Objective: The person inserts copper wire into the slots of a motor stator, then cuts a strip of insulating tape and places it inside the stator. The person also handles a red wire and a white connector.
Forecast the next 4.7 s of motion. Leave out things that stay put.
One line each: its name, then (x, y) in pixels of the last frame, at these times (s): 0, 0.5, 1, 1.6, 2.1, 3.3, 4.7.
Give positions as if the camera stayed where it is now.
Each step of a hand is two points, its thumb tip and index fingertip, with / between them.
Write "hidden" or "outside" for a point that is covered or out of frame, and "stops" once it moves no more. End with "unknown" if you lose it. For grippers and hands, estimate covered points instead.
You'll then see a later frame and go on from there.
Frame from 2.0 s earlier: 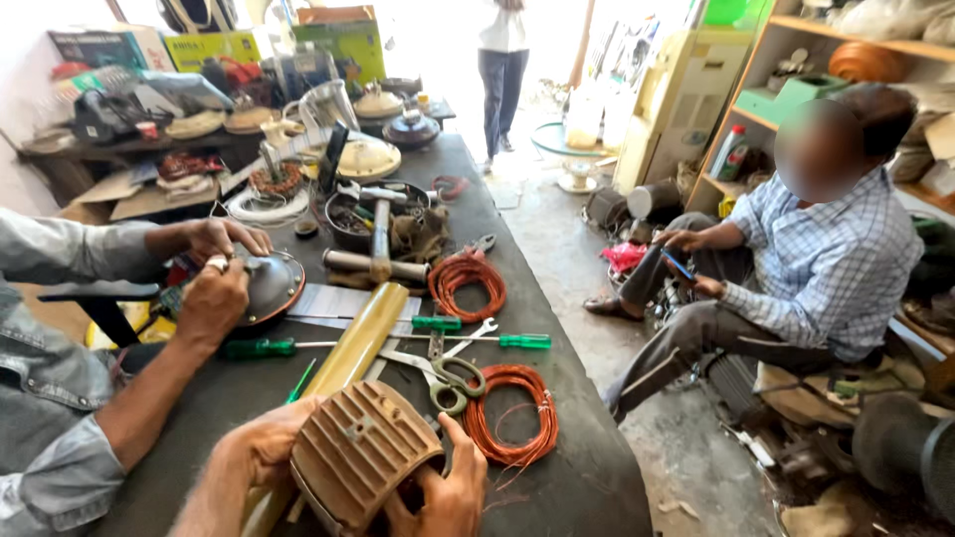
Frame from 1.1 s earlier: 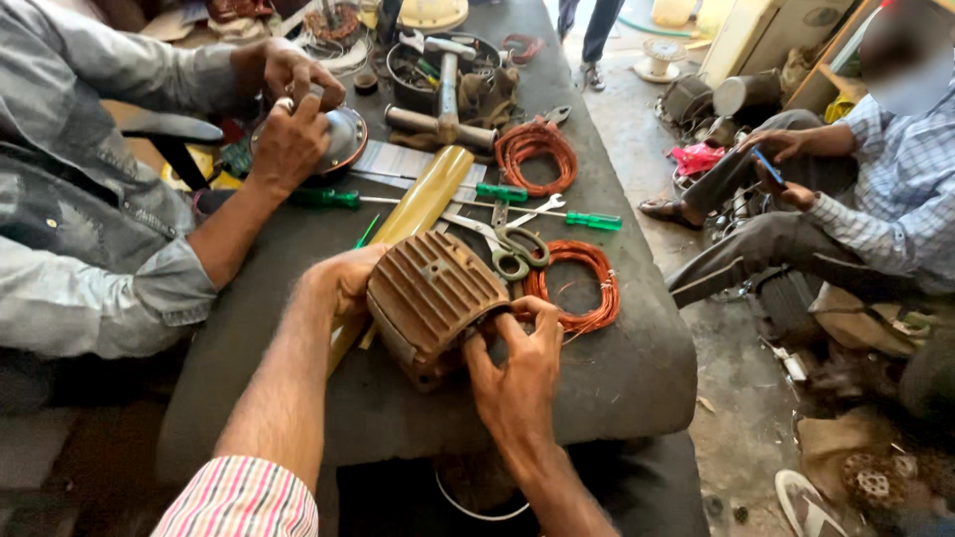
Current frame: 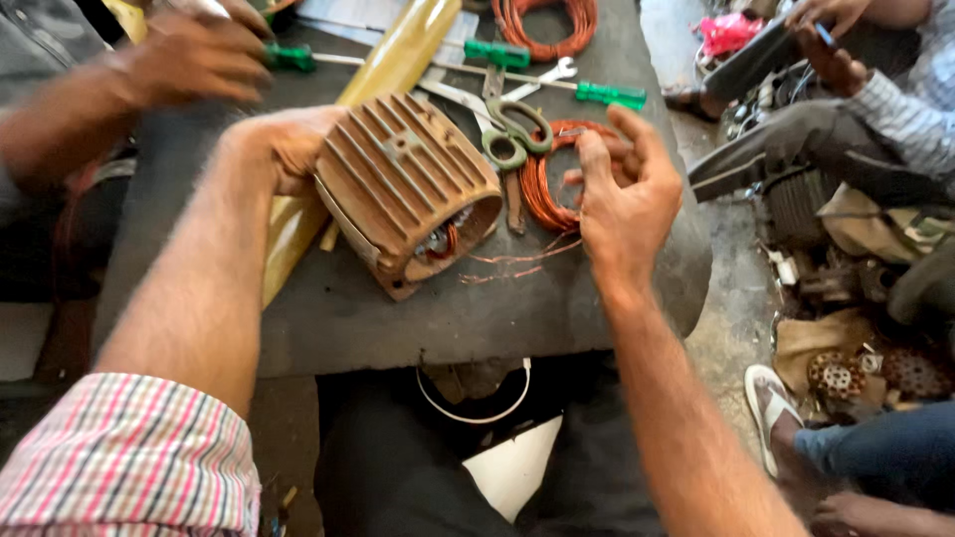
left hand: (385, 162)/(398, 151) (382, 152)/(398, 149) (386, 157)/(406, 149) (389, 167)/(410, 162) (392, 169)/(415, 166) (389, 162)/(410, 160) (383, 163)/(396, 161)
right hand: (593, 141)/(608, 125) (482, 219)/(476, 219) (462, 224)/(474, 215) (475, 217)/(458, 250) (451, 221)/(443, 234) (460, 292)/(487, 226) (456, 265)/(447, 255)

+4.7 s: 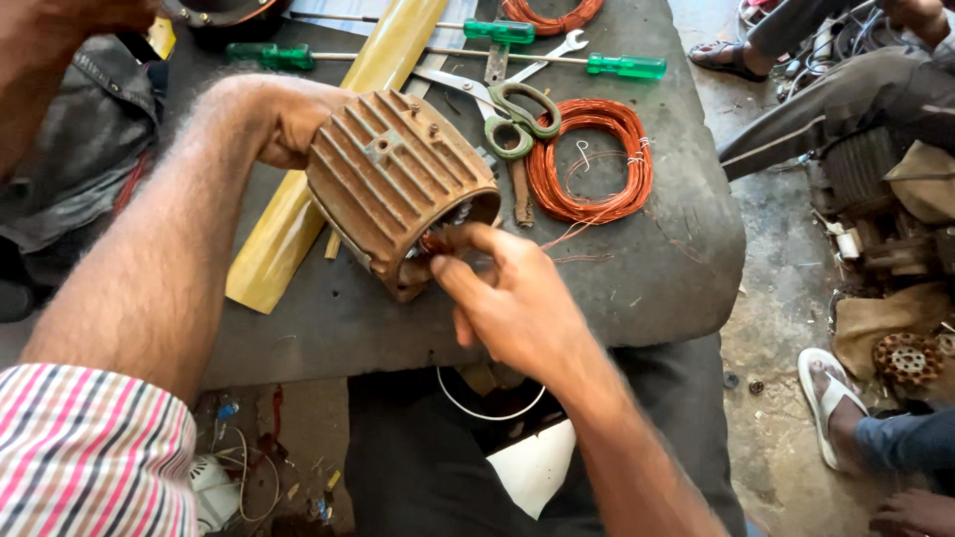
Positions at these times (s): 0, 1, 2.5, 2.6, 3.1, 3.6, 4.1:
copper wire winding bundle: (431, 243) (421, 252) (423, 252) (423, 248) (427, 249) (438, 251) (450, 247)
right hand: (443, 269)/(437, 258) (423, 231)/(440, 216) (438, 232)/(442, 219) (440, 236)/(444, 223) (447, 236)/(454, 224) (464, 289)/(452, 245) (479, 297)/(464, 244)

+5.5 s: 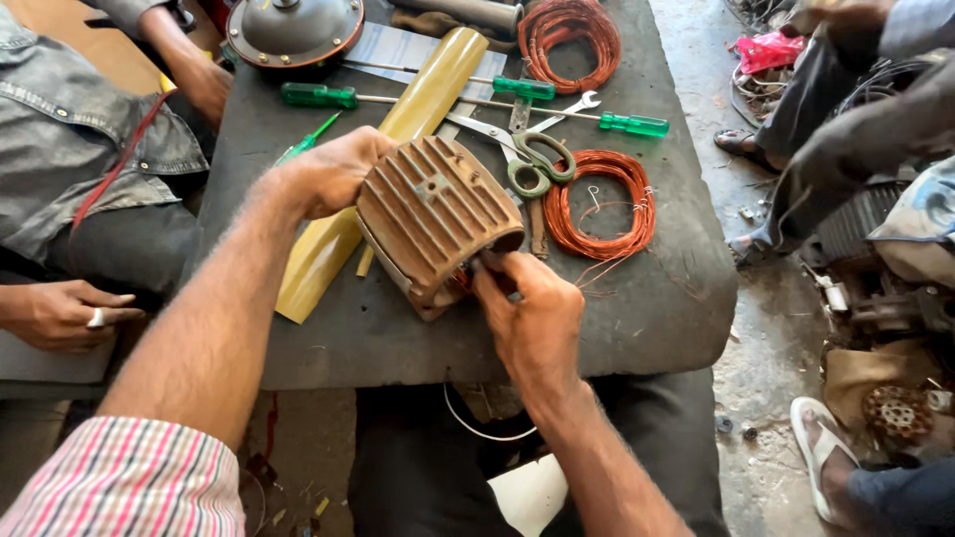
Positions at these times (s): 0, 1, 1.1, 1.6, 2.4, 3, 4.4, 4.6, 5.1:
left hand: (419, 188)/(431, 189) (405, 175)/(410, 171) (406, 176)/(410, 171) (397, 192)/(405, 177) (404, 189)/(412, 177) (410, 177)/(423, 166) (410, 190)/(429, 187) (411, 196)/(432, 191) (415, 192)/(430, 196)
right hand: (479, 267)/(491, 254) (501, 260)/(508, 251) (500, 260)/(506, 253) (497, 255)/(506, 241) (495, 260)/(527, 226) (506, 283)/(512, 266) (482, 290)/(477, 260) (482, 297)/(498, 257) (480, 287)/(496, 260)

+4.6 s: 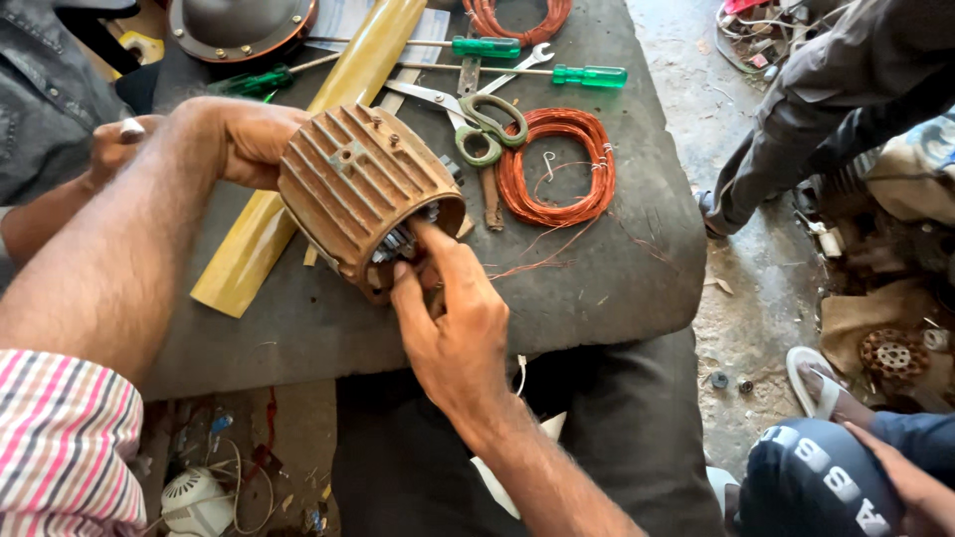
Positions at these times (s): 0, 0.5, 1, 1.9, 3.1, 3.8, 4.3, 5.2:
left hand: (342, 171)/(372, 165) (346, 166)/(370, 171) (343, 168)/(367, 172) (354, 170)/(374, 155) (347, 174)/(354, 173) (344, 173)/(352, 174) (352, 166)/(360, 172) (280, 85)/(365, 138)
right hand: (405, 271)/(420, 226) (405, 260)/(420, 229) (410, 261)/(409, 228) (398, 268)/(406, 238) (438, 262)/(431, 234) (412, 298)/(406, 247) (420, 263)/(412, 233) (400, 275)/(405, 214)

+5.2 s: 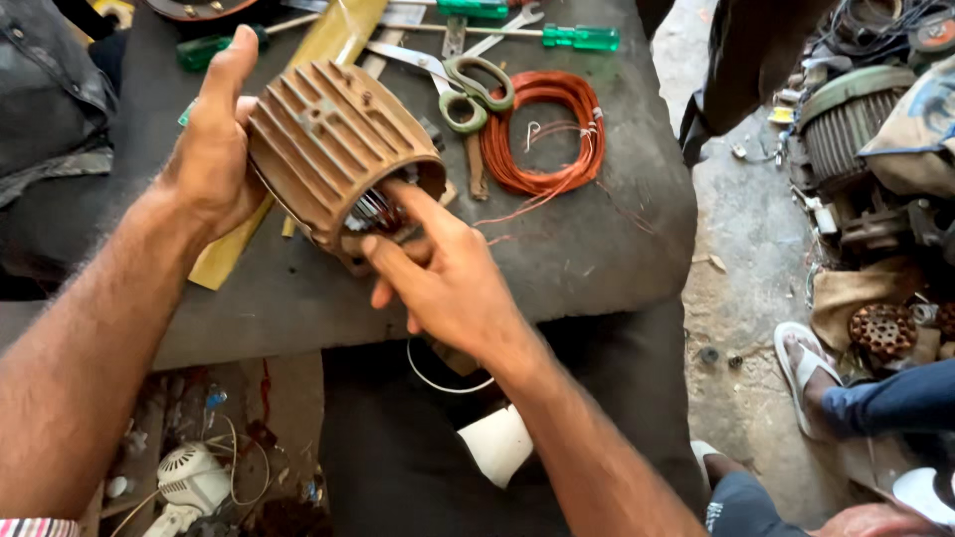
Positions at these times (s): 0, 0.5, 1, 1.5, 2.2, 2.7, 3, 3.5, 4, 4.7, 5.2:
copper wire winding bundle: (388, 219) (395, 218) (397, 222) (397, 216) (391, 219) (380, 220) (390, 224) (381, 217) (373, 221) (366, 219) (368, 226)
left hand: (237, 40)/(337, 104) (278, 52)/(345, 90) (281, 51)/(343, 89) (280, 50)/(348, 90) (282, 55)/(328, 96) (268, 54)/(334, 89) (281, 56)/(341, 101) (272, 54)/(339, 95) (272, 54)/(339, 101) (261, 50)/(341, 93) (280, 57)/(328, 112)
right hand: (370, 246)/(378, 183) (363, 233)/(349, 199) (381, 240)/(382, 166) (382, 257)/(386, 191) (385, 308)/(402, 212) (413, 298)/(403, 214) (422, 212)/(427, 185) (416, 225)/(417, 198) (387, 199)/(402, 199) (370, 195)/(378, 185) (385, 206)/(387, 187)

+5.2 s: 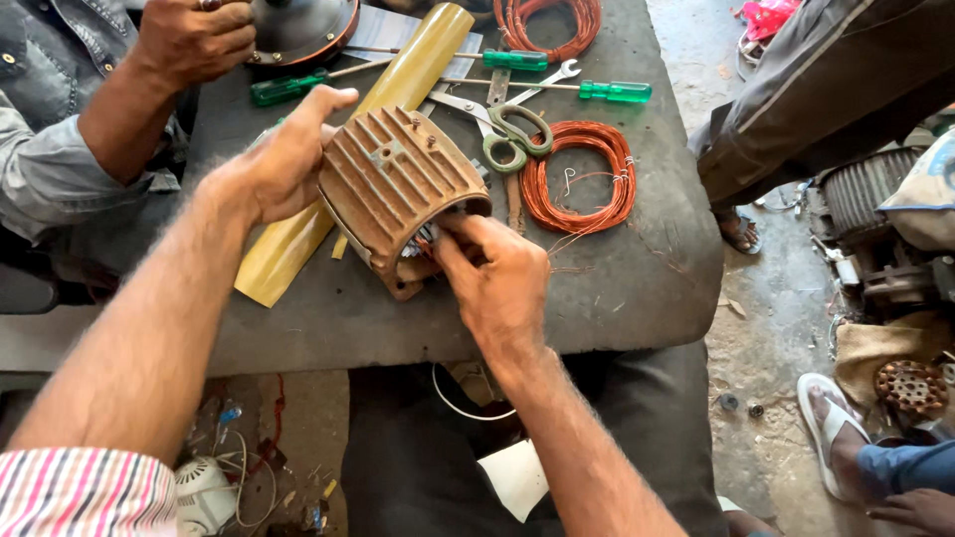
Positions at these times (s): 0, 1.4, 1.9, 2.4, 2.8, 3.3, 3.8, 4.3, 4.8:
left hand: (354, 99)/(388, 147) (375, 165)/(380, 161) (354, 149)/(358, 151) (360, 153)/(364, 153) (358, 166)/(361, 165) (368, 160)/(374, 159) (376, 160)/(386, 161) (369, 169)/(383, 164) (376, 162)/(383, 153)
right hand: (442, 232)/(444, 215) (459, 228)/(464, 219) (452, 237)/(461, 221) (453, 233)/(463, 218) (457, 225)/(468, 212) (460, 230)/(498, 207) (454, 238)/(488, 196) (440, 237)/(458, 217) (442, 238)/(457, 224)

